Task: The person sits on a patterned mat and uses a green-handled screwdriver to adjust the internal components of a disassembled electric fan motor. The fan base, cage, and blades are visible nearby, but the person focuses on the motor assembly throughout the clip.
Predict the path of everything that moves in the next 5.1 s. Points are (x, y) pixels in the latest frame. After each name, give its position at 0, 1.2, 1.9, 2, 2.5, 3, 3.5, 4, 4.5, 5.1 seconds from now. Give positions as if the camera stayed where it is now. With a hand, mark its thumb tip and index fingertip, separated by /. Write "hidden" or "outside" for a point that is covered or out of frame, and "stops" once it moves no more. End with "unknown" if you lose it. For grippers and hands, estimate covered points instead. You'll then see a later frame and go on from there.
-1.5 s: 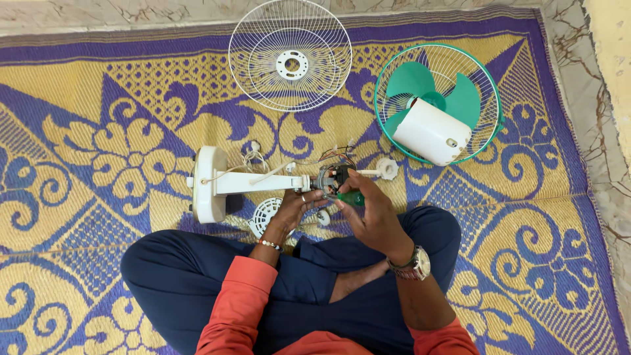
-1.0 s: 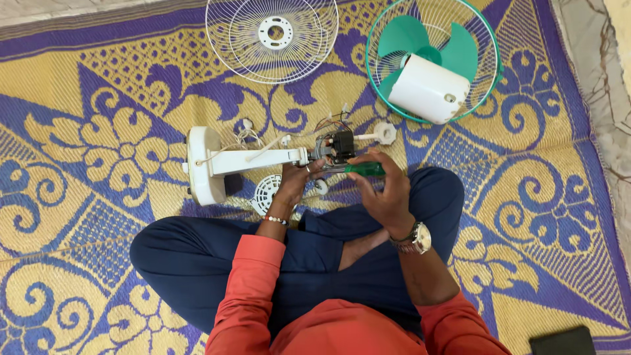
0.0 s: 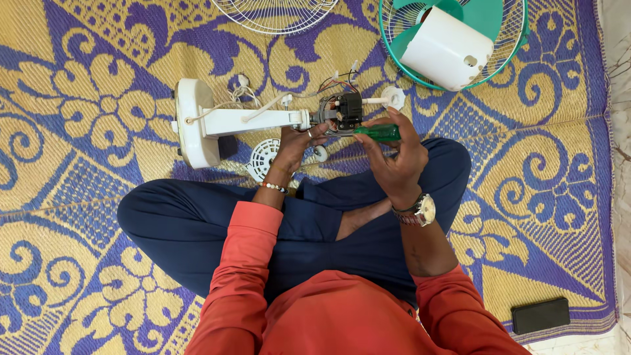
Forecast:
green-handled screwdriver: (365, 131) (373, 129) (354, 130) (350, 133) (347, 134) (345, 132) (352, 131) (353, 138) (352, 131) (341, 157)
left hand: (324, 125)/(318, 118) (323, 127)/(317, 122) (324, 127)/(314, 118) (324, 127)/(316, 118) (323, 127)/(318, 120) (322, 126)/(319, 122) (321, 126)/(318, 123) (312, 124)/(316, 119) stops
right hand: (360, 134)/(390, 107) (358, 122)/(395, 106) (361, 135)/(372, 112) (355, 136)/(367, 112) (350, 135)/(359, 121) (350, 131)/(361, 114) (355, 131)/(373, 113) (351, 131)/(358, 132) (388, 101)/(374, 118) (314, 188)/(314, 182)

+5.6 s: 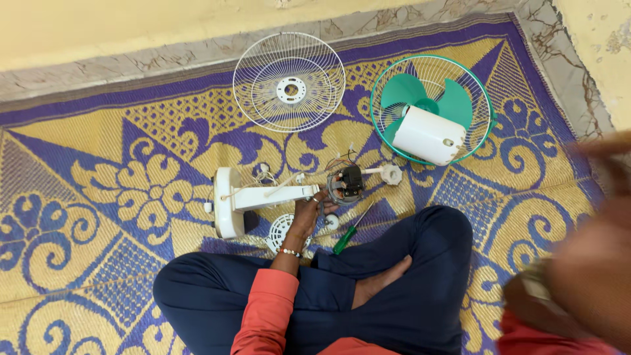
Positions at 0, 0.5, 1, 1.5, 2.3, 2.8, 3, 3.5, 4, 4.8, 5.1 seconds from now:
green-handled screwdriver: (351, 232) (351, 232) (351, 232) (351, 232) (351, 232) (351, 232) (351, 232) (348, 227) (348, 228) (368, 180) (369, 177)
white fan stand with exposed motor: (274, 195) (274, 194) (276, 194) (276, 192) (275, 183) (274, 188) (272, 189) (272, 186) stops
left hand: (324, 191)/(329, 190) (325, 189)/(326, 185) (325, 191)/(327, 187) (326, 187)/(328, 182) (327, 185)/(331, 185) (328, 182)/(332, 180) (328, 184)/(330, 179) (326, 181)/(328, 178) (327, 178)/(330, 176) stops

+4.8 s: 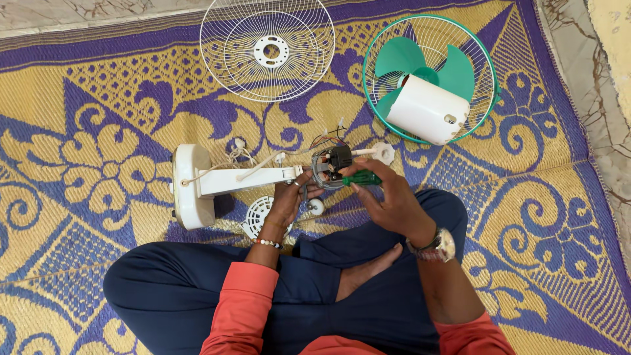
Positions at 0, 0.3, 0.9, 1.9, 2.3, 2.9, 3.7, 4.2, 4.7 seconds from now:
green-handled screwdriver: (353, 179) (354, 176) (355, 168) (347, 166) (342, 171) (335, 179) (337, 172) (375, 175) (409, 177)
left hand: (309, 173)/(314, 173) (310, 173)/(315, 173) (310, 172)/(315, 173) (314, 175)/(313, 168) (315, 173)/(312, 168) (317, 174)/(314, 169) (310, 167)/(310, 159) stops
right hand: (355, 189)/(359, 161) (355, 182)/(356, 161) (355, 172)/(360, 151) (348, 144)/(333, 139) (349, 151)/(351, 178) (362, 137)/(353, 172) (368, 131)/(361, 168) (369, 134)/(357, 168) (460, 156)/(451, 170)

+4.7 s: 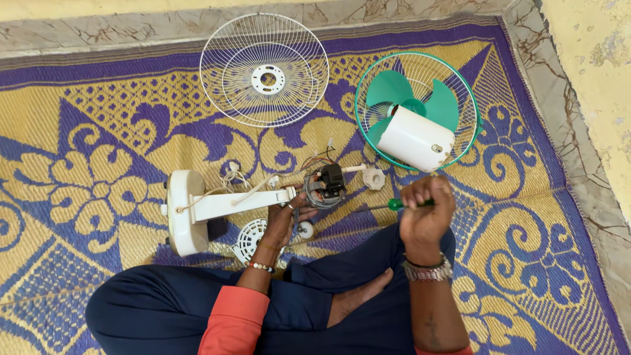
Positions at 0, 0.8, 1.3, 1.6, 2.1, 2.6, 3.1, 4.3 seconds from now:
green-handled screwdriver: (394, 204) (379, 192) (372, 191) (369, 189) (365, 189) (361, 185) (369, 195) (366, 191)
right hand: (440, 184)/(433, 197) (386, 181)/(399, 171) (379, 180)/(392, 171) (378, 178)/(385, 167) (370, 189)/(377, 168) (362, 182)/(371, 162) (373, 197)/(380, 181) (373, 192)/(375, 177)

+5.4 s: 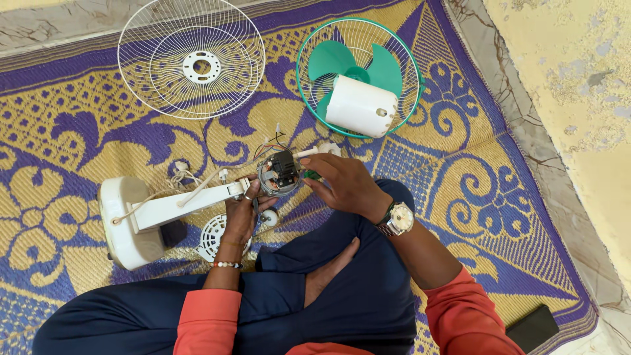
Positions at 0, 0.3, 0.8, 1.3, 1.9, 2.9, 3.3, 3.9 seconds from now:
green-handled screwdriver: (308, 175) (307, 174) (310, 174) (311, 174) (312, 173) (317, 170) stops
right hand: (306, 183)/(304, 162) (305, 183)/(304, 163) (306, 183)/(305, 164) (309, 182)/(307, 165) (313, 181)/(313, 166) (313, 172)/(321, 155) (317, 169)/(329, 150) (339, 154)/(327, 145)

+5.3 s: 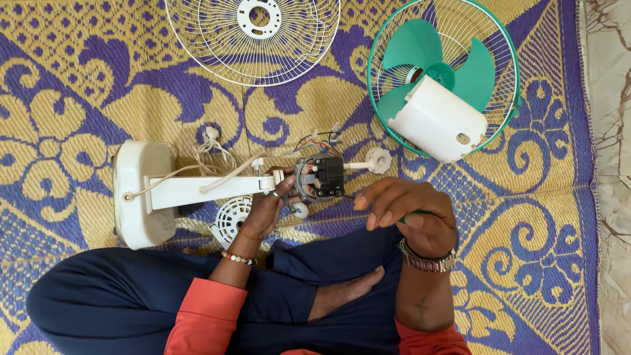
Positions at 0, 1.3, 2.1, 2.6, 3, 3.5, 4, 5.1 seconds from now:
green-handled screwdriver: (386, 207) (399, 244) (399, 244) (399, 244) (399, 244) (399, 244) (399, 244) hidden
white fan stand with exposed motor: (215, 188) (214, 186) (221, 190) (229, 199) (225, 196) (221, 196) (218, 194) (216, 198)
left hand: (291, 180)/(294, 171) (284, 179)/(289, 169) (283, 176)/(281, 167) (290, 207)/(273, 199) (314, 210)/(308, 160) (306, 200)/(304, 155) (307, 196)/(297, 154) (309, 194)/(300, 154)
right hand: (415, 216)/(387, 221) (294, 259)/(310, 260) (332, 198)/(318, 174) (327, 198)/(316, 174) (325, 196)/(315, 173) (319, 197)/(315, 176) (314, 197)/(312, 177) (310, 198)/(312, 174)

